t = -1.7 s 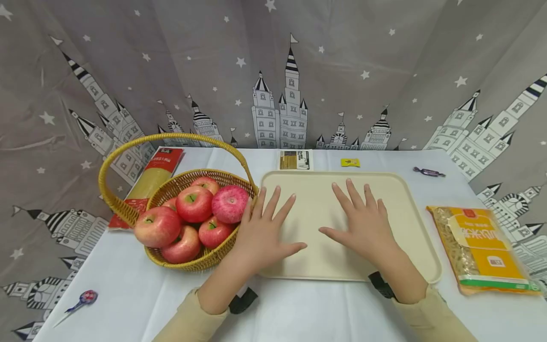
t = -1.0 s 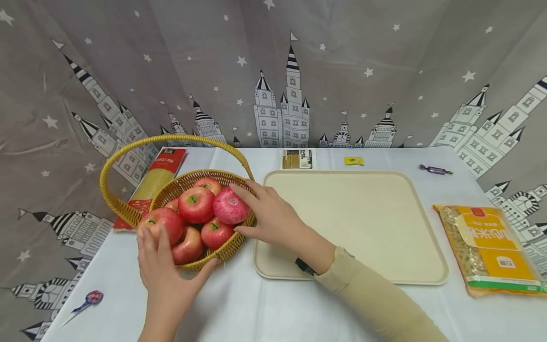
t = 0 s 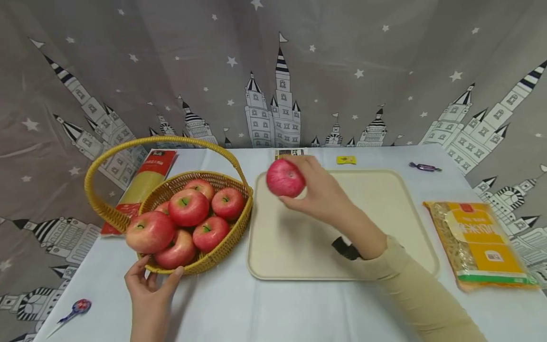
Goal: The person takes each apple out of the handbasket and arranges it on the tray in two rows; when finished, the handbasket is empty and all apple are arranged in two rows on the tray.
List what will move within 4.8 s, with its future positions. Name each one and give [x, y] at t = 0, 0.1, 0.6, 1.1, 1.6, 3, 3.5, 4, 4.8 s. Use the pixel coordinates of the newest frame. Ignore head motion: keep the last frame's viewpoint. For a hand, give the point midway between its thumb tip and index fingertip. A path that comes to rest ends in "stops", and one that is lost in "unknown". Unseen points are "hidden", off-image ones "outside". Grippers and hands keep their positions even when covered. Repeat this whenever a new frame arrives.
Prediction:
mottled pink apple: [285, 178] [319, 168] [390, 177] stops
red apple: [188, 207] [188, 207] [188, 207] [188, 207] [188, 207] [348, 177] [350, 178] stops
right hand: [273, 178] [305, 169] [376, 173] [326, 165] [189, 210] [335, 175] [336, 171] [259, 194] [140, 230]

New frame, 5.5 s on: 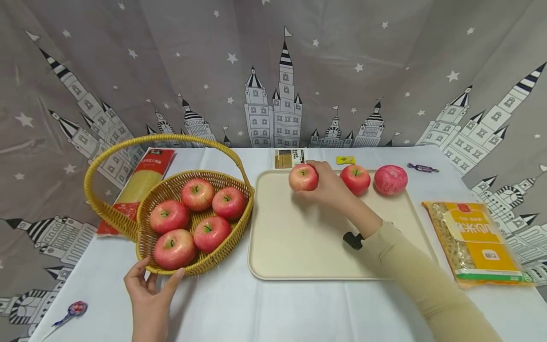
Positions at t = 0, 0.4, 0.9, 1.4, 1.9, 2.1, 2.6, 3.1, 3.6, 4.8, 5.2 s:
red-yellow apple: [303, 179] [315, 177] stops
red apple: [212, 234] [212, 234] [212, 234] [207, 236] [223, 203] [266, 182] [271, 177] stops
red apple: [228, 203] [228, 203] [228, 203] [228, 203] [228, 203] [228, 203] [228, 203] [228, 203] [223, 204] [399, 201] [402, 217]
right hand: [291, 178] [304, 175] [246, 196] [192, 237] [208, 203] [248, 182] [257, 175] [251, 174] [205, 206] [379, 197] [385, 210]

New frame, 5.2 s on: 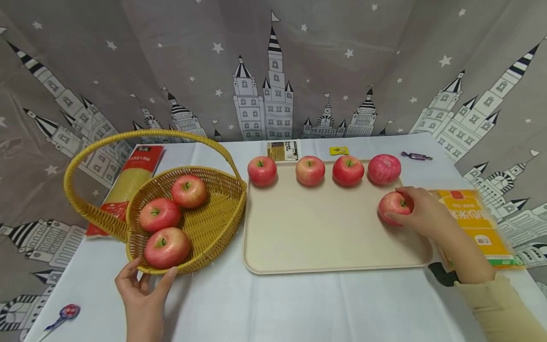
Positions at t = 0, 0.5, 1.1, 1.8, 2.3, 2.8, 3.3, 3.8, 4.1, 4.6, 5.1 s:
red apple: [168, 248] [168, 248] [168, 248] [164, 237] [297, 191] [350, 207] stops
red-yellow apple: [189, 191] [189, 191] [189, 191] [189, 191] [189, 191] [189, 191] [189, 191] [186, 191] [186, 190] [238, 206] [311, 208]
right hand: [378, 202] [370, 194] [191, 220] [156, 234] [284, 192] [339, 204] [250, 199] [173, 191] [176, 189] [228, 206] [295, 200]

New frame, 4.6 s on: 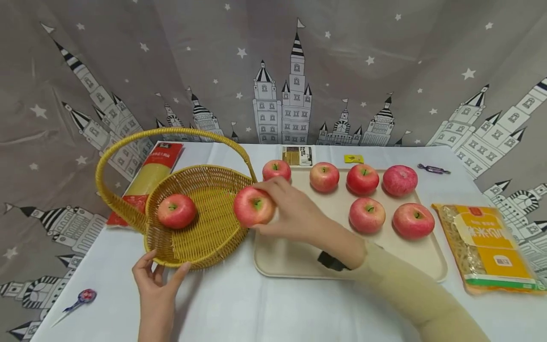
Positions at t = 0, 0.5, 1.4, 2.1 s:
red-yellow apple: [254, 206] [325, 213] stops
right hand: [245, 205] [310, 204] [161, 205] [165, 216]

